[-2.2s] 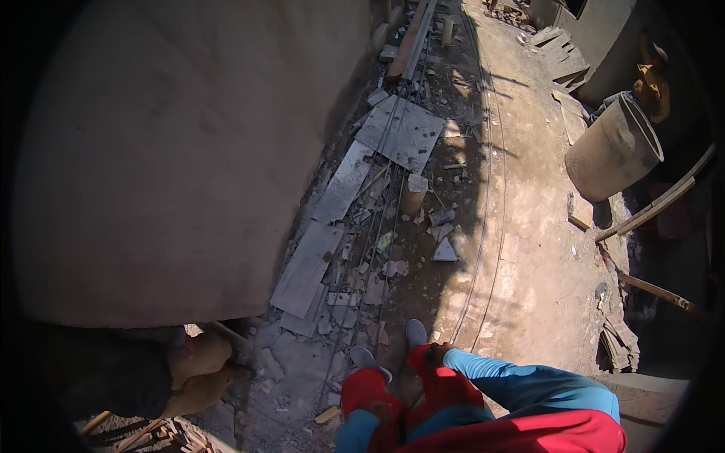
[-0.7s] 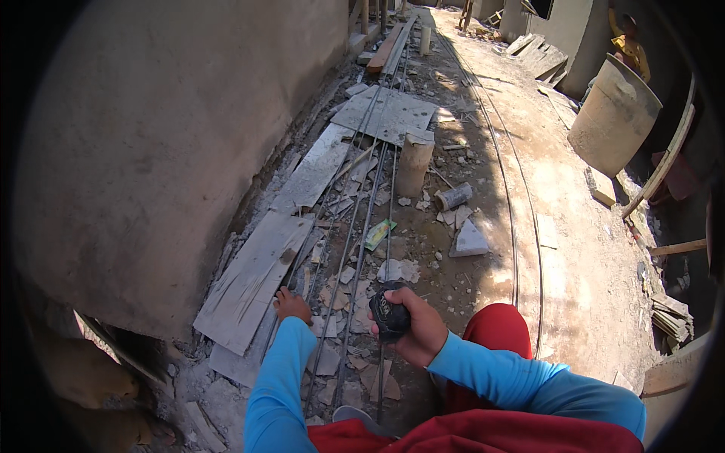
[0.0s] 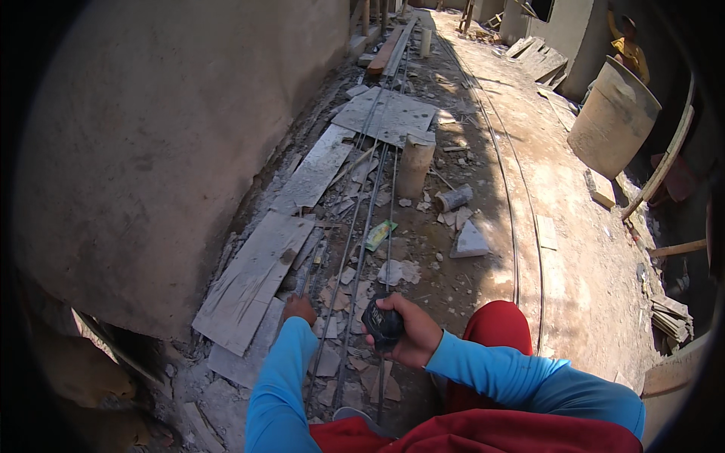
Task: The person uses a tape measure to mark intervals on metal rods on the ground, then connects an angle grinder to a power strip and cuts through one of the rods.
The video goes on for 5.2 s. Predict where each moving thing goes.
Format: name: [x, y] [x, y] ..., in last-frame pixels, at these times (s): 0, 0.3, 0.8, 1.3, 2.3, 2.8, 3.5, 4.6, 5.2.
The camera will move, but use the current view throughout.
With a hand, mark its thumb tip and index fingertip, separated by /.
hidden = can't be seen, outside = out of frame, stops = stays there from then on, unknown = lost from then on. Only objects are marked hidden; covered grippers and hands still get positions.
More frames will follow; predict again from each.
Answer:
black tape measure with green blade: [383, 324] [380, 324] [374, 327] [373, 333] [370, 333] [369, 332] [372, 332] [384, 331] [352, 335]
long thin metal rod: [333, 204] [336, 200] [331, 203] [344, 213] [353, 210] [351, 210] [351, 209] [300, 300] [288, 401]
left hand: [309, 310]/[302, 299] [310, 312]/[302, 306] [311, 310]/[300, 304] [323, 315]/[310, 304] [325, 321]/[320, 316] [327, 323]/[320, 321] [327, 321]/[322, 319] [295, 432]/[292, 435] outside
right hand: [380, 302]/[370, 313] [377, 302]/[367, 311] [368, 308]/[360, 317] [367, 316]/[361, 322] [363, 317]/[358, 322] [363, 317]/[357, 321] [366, 316]/[360, 320] [379, 314]/[370, 322] [339, 328]/[335, 328]

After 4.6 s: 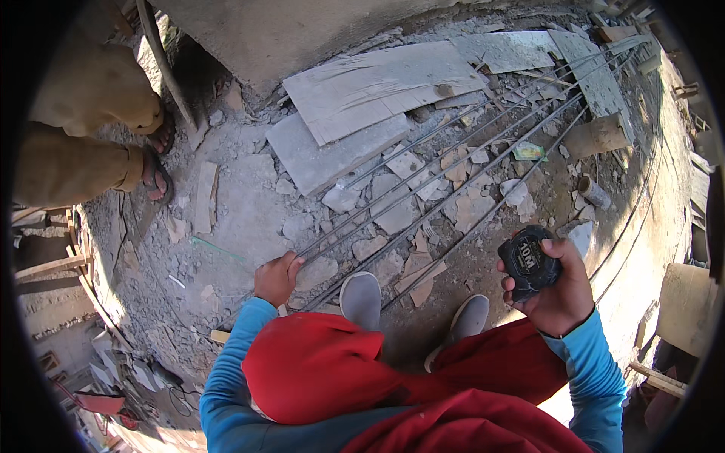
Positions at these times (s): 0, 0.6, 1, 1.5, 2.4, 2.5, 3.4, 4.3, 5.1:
black tape measure with green blade: [529, 260] [487, 229] [389, 236] [333, 278] [321, 297] [312, 299] [292, 289] [305, 266] [322, 249]
long thin metal rod: [459, 145] [343, 235] [343, 235] [343, 235] [343, 235] [343, 235] [547, 140] [539, 143] [585, 172]
left hand: [301, 262]/[294, 261] [211, 311]/[199, 304] [321, 250]/[324, 236] [315, 290]/[317, 275] [343, 293]/[354, 259] [334, 294]/[347, 269] [305, 281]/[321, 259] [324, 255]/[344, 233] [344, 221]/[345, 216]
right hand: [547, 244]/[521, 237] [491, 214]/[472, 205] [393, 259]/[372, 222] [350, 305]/[315, 260] [362, 274]/[355, 250] [387, 222]/[384, 203] [376, 216]/[386, 210] [266, 328]/[265, 327] [347, 215]/[343, 211]

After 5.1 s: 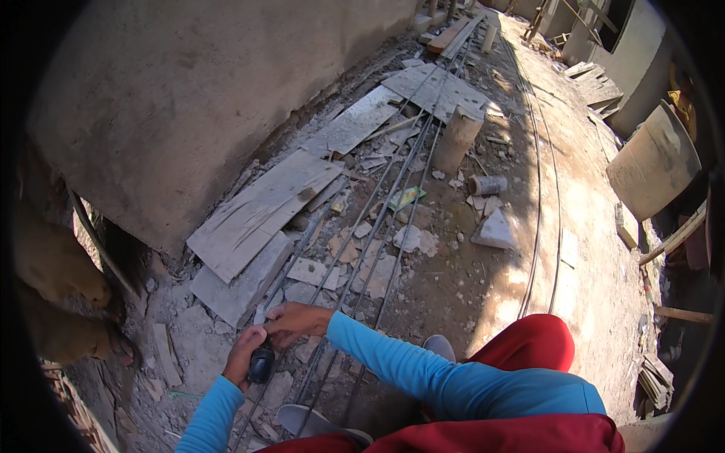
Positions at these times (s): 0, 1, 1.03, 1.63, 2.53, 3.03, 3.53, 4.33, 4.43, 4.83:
black tape measure with green blade: [261, 362] [305, 382] [304, 383] [285, 410] [268, 433] [271, 429] [293, 407] [318, 304] [315, 301] [305, 324]
left hand: [263, 333]/[267, 330] [312, 339]/[326, 358] [308, 343]/[323, 361] [300, 368]/[314, 390] [284, 407]/[297, 425] [286, 403]/[300, 419] [308, 376]/[319, 393] [341, 257]/[350, 283] [337, 255]/[346, 282] [325, 277]/[339, 303]
right hand: [263, 327]/[264, 327] [331, 269]/[330, 282] [334, 257]/[332, 270] [396, 134]/[390, 135] [388, 172]/[384, 175] [395, 168]/[390, 173] [402, 153]/[396, 156] [384, 142]/[375, 148] [378, 148]/[369, 155] [376, 146]/[367, 149]

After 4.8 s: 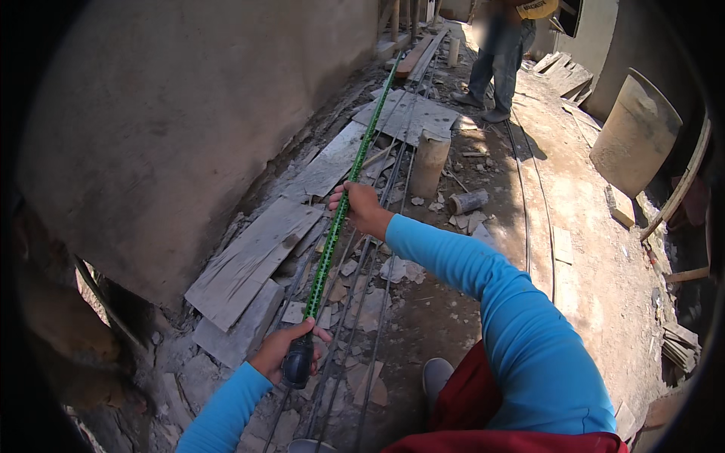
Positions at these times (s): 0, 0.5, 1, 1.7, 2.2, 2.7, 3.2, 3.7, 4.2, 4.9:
black tape measure with green blade: [298, 362] [281, 434] [302, 407] [316, 370] [320, 362] [306, 399] [304, 430] [320, 391] [336, 361] [341, 350]
left hand: [309, 318]/[325, 341] [294, 395]/[311, 410] [314, 368]/[331, 386] [325, 328]/[344, 347] [331, 321]/[349, 340] [317, 359]/[334, 375] [317, 396]/[331, 410] [333, 354]/[349, 370] [349, 322]/[363, 337] [352, 311]/[368, 326]
right hand: [345, 186]/[337, 191] [377, 155]/[371, 157] [381, 160]/[373, 160] [378, 161]/[370, 164] [381, 160]/[373, 163] [378, 157]/[370, 161] [392, 157]/[385, 160] stops

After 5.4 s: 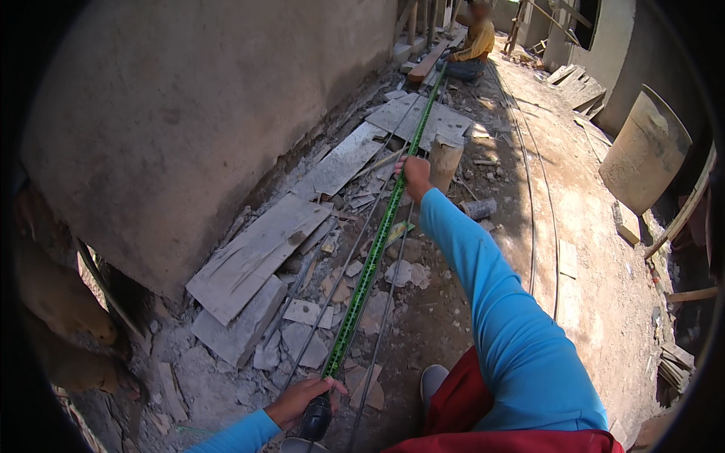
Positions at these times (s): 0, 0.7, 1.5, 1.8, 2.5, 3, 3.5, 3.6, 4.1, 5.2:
black tape measure with green blade: [316, 417] [321, 399] [335, 380] [337, 368] [344, 337] [347, 317] [351, 305] [352, 302] [355, 294] [359, 286]
left hand: [329, 376]/[341, 389] [335, 356]/[348, 373] [346, 332]/[358, 350] [350, 323]/[362, 340] [357, 295]/[369, 313] [361, 275]/[374, 294] [365, 265]/[375, 283] [365, 263]/[374, 280] [367, 255]/[376, 272] [371, 250]/[379, 266]
right hand: [407, 157]/[399, 159] [409, 157]/[402, 159] [406, 155]/[400, 157] [406, 155]/[399, 156] [403, 156]/[398, 157] [401, 161]/[395, 164] [397, 167]/[394, 167] stops

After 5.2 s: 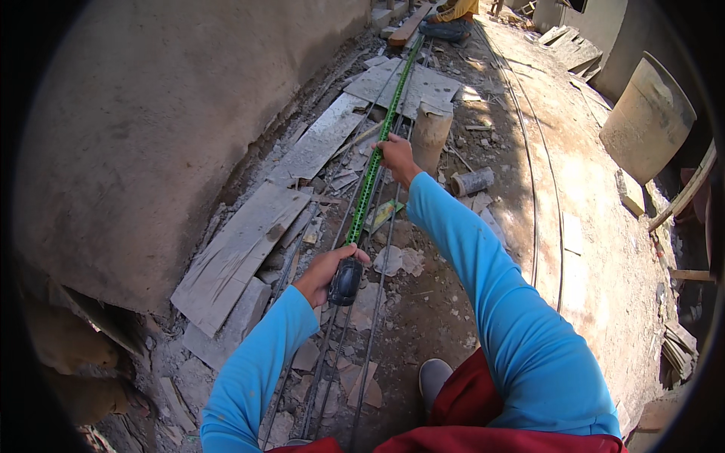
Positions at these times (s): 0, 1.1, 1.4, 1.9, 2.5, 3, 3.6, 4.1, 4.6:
black tape measure with green blade: [344, 282] [348, 286] [348, 291] [345, 334] [312, 413] [301, 429] [299, 429] [300, 429] [306, 432]
left hand: [352, 245]/[363, 261] [354, 251]/[365, 266] [353, 257]/[364, 272] [349, 299]/[361, 316] [313, 379]/[325, 391] [303, 398]/[315, 408] [302, 399]/[314, 410] [303, 398]/[315, 410] [308, 403]/[321, 415]
right hand: [379, 143]/[378, 136] [381, 153]/[381, 146] [378, 160]/[382, 154] [380, 181]/[380, 181] [398, 268]/[385, 253] [409, 301]/[381, 281] [400, 302]/[378, 280] [398, 299]/[382, 285] [398, 302]/[384, 286]

